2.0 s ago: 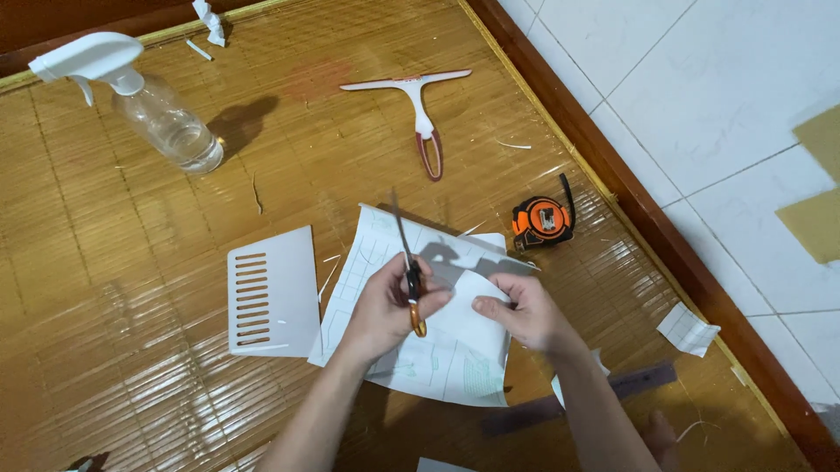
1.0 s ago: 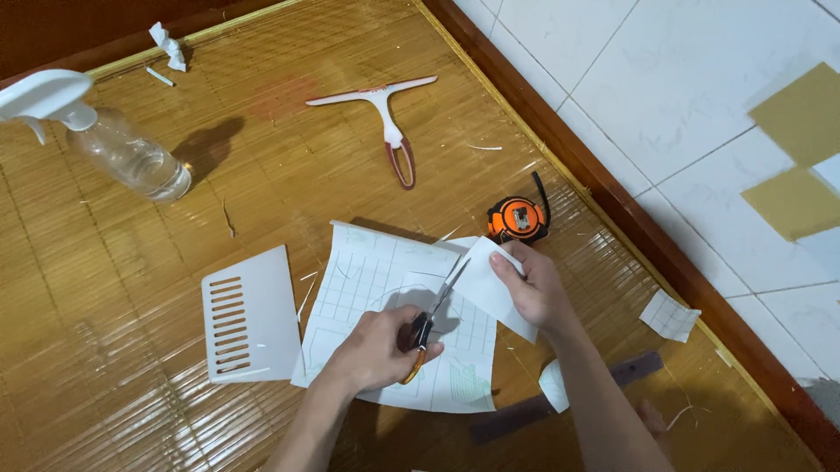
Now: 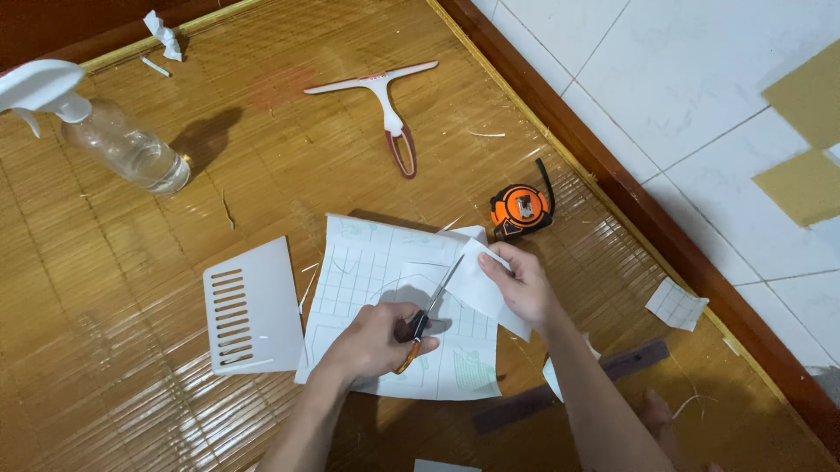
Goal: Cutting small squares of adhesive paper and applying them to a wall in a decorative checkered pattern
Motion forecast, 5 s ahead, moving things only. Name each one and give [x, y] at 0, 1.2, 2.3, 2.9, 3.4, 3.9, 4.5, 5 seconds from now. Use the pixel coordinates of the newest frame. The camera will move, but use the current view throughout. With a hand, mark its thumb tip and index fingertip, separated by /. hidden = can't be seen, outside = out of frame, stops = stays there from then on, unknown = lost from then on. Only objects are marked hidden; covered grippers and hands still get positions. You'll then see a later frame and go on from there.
orange-handled scissors: [425, 313] [425, 311] [372, 269] [359, 269] [377, 273] [391, 275] [411, 298] [423, 312]
small white rectangle of adhesive paper: [487, 286] [476, 300] [452, 283] [465, 276] [484, 303] [469, 315] [483, 284] [489, 279]
left hand: [434, 347]/[416, 347] [432, 346]/[418, 343] [410, 302]/[401, 280] [407, 303]/[394, 277] [417, 310]/[403, 279] [421, 316]/[413, 283] [427, 332]/[414, 305] [430, 350]/[416, 333]
right hand: [478, 257]/[472, 272] [465, 272]/[464, 285] [473, 295]/[467, 270] [514, 274]/[522, 236] [577, 243]/[516, 229] [516, 305]/[458, 260] [503, 254]/[489, 254] [521, 249]/[498, 245]

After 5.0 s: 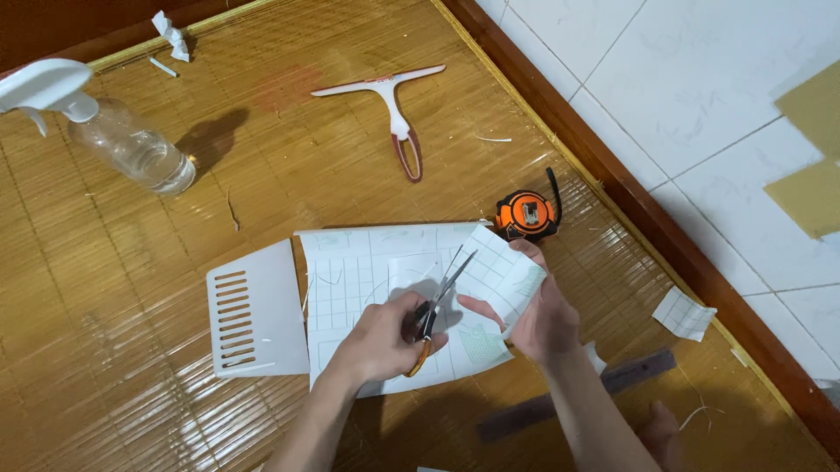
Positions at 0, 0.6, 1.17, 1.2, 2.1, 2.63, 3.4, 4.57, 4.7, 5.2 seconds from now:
orange-handled scissors: [433, 308] [430, 305] [429, 303] [429, 303] [422, 301] [420, 301] [404, 280] [404, 277] [398, 272] [410, 278]
small white rectangle of adhesive paper: [500, 275] [499, 275] [493, 277] [493, 277] [472, 287] [470, 290] [471, 291] [500, 285] [497, 298] [479, 306]
left hand: [441, 345]/[426, 329] [438, 339]/[426, 329] [438, 337]/[424, 324] [437, 337]/[423, 325] [433, 337]/[421, 331] [430, 337]/[419, 331] [431, 302]/[417, 291] [444, 312]/[433, 279] [438, 301]/[429, 275] [442, 313]/[432, 286]
right hand: [531, 245]/[509, 242] [538, 250]/[507, 240] [543, 258]/[504, 245] [543, 259]/[504, 245] [519, 274]/[481, 257] [513, 278]/[475, 262] [495, 290]/[475, 259] [476, 292]/[489, 268] [471, 302]/[484, 297] [458, 311]/[465, 320]

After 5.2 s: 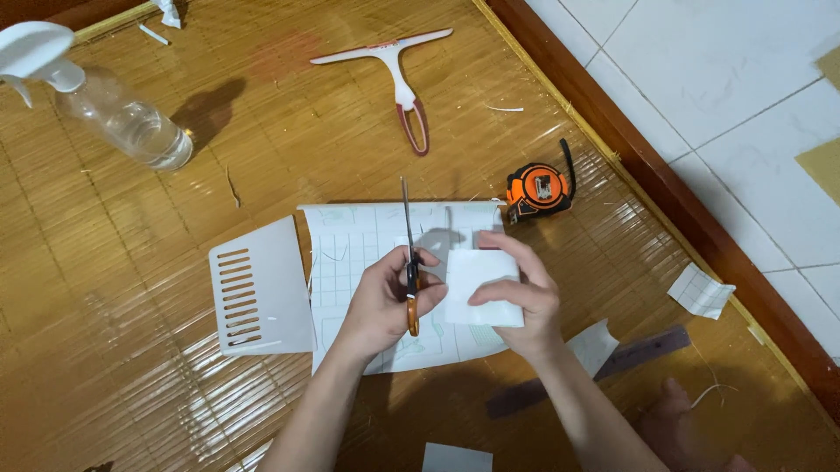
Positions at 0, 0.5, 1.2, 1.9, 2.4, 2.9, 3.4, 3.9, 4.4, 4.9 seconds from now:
orange-handled scissors: [411, 257] [416, 260] [406, 252] [444, 286] [445, 284] [443, 281] [442, 278] [437, 278] [406, 264] [406, 269]
small white rectangle of adhesive paper: [483, 287] [480, 292] [472, 268] [511, 243] [510, 245] [502, 248] [494, 252] [483, 259] [480, 259] [477, 268]
left hand: [444, 294]/[435, 266] [444, 296]/[435, 271] [436, 280]/[422, 258] [454, 320]/[434, 311] [454, 320]/[441, 307] [453, 319]/[441, 303] [451, 317]/[440, 296] [450, 315]/[438, 295] [428, 298]/[406, 272] [389, 298]/[388, 273]
right hand: [461, 292]/[468, 301] [458, 294]/[479, 306] [467, 280]/[472, 252] [501, 256]/[514, 231] [501, 254]/[514, 228] [493, 262]/[506, 236] [479, 262]/[493, 235] [471, 270]/[483, 243] [474, 267]/[508, 218] [478, 269]/[499, 242]

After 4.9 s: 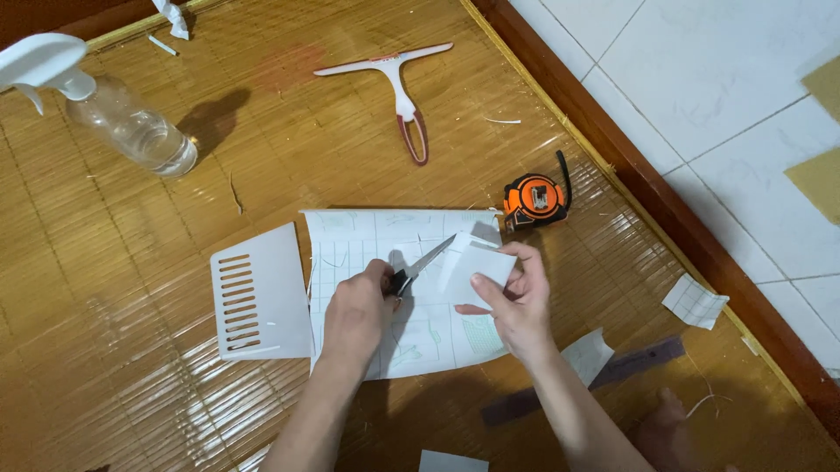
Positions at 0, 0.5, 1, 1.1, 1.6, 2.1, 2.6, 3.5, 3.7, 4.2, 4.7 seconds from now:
orange-handled scissors: [408, 274] [424, 251] stops
small white rectangle of adhesive paper: [478, 274] [455, 287] [455, 291] [456, 293] [451, 294] [451, 336] [357, 283] [354, 290] [355, 290] [362, 290] [367, 293]
left hand: [390, 303]/[389, 278] [451, 304]/[448, 282] [418, 285]/[417, 275] [415, 282]/[414, 270] [391, 269]/[395, 258] [419, 278]/[428, 270] [343, 241]/[340, 220] [345, 242]/[349, 228] [349, 241]/[350, 228] [351, 240]/[352, 230] [350, 242]/[354, 236]
right hand: [479, 275]/[500, 249] [498, 263]/[475, 259] [484, 289]/[488, 277] [483, 290]/[494, 284] [550, 270]/[540, 253] [437, 278]/[437, 274] [348, 221]/[351, 208] [354, 229]/[360, 214] [357, 227]/[363, 210] [360, 225]/[368, 208] [364, 229]/[372, 211]

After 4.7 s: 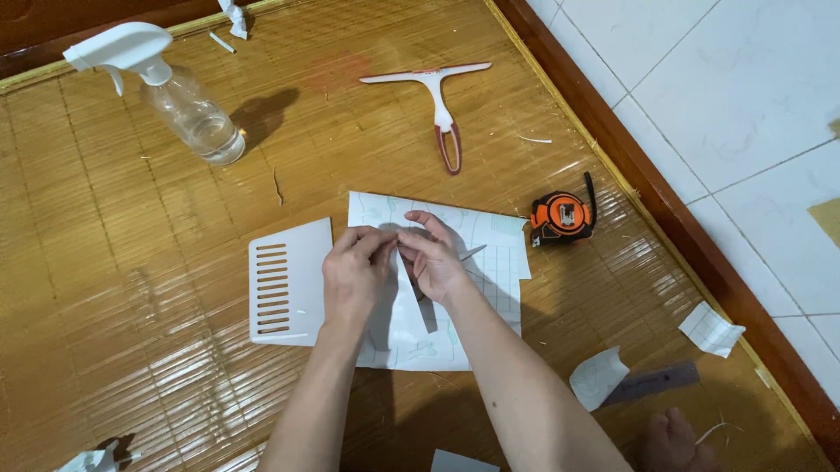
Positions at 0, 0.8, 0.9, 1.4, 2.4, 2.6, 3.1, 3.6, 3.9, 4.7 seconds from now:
small white rectangle of adhesive paper: [400, 294] [395, 298] [394, 298] [392, 300] [402, 301] [417, 297] [428, 291] [424, 302] stops
left hand: [391, 243]/[395, 237] [391, 246]/[395, 241] [391, 247]/[395, 244] [389, 251]/[393, 248] [411, 253]/[418, 265] [433, 259]/[432, 251] [447, 299]/[440, 259] [438, 324]/[432, 272] stops
right hand: [401, 233]/[409, 216] [403, 236]/[412, 220] [403, 237]/[411, 219] [401, 240]/[412, 220] [429, 253]/[451, 231] [450, 265]/[481, 236] [460, 302]/[505, 256] [460, 323]/[487, 265] [459, 326]/[483, 267] [459, 336]/[489, 263]

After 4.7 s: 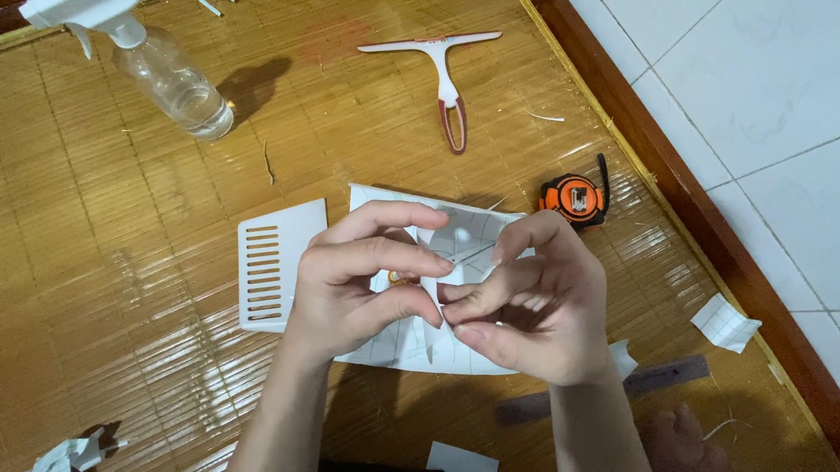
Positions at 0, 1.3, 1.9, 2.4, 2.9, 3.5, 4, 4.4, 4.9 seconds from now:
small white rectangle of adhesive paper: [429, 299] [451, 315] [448, 308] [448, 318] [451, 291] [478, 254] [475, 232] [491, 254] [580, 303]
left hand: [442, 318]/[440, 271] [443, 272]/[461, 267] [428, 248]/[430, 246] [399, 216]/[407, 228] [391, 213]/[391, 221] [424, 246]/[388, 205] [421, 241]/[404, 226] [429, 244]/[412, 228] [536, 273]/[518, 257]
right hand: [467, 333]/[502, 256] [475, 283]/[527, 246] [457, 245]/[483, 204] [417, 251]/[411, 220] [430, 231]/[426, 226] [440, 226]/[440, 218] [429, 218]/[412, 228] [481, 209]/[436, 225] [576, 313]/[557, 264]

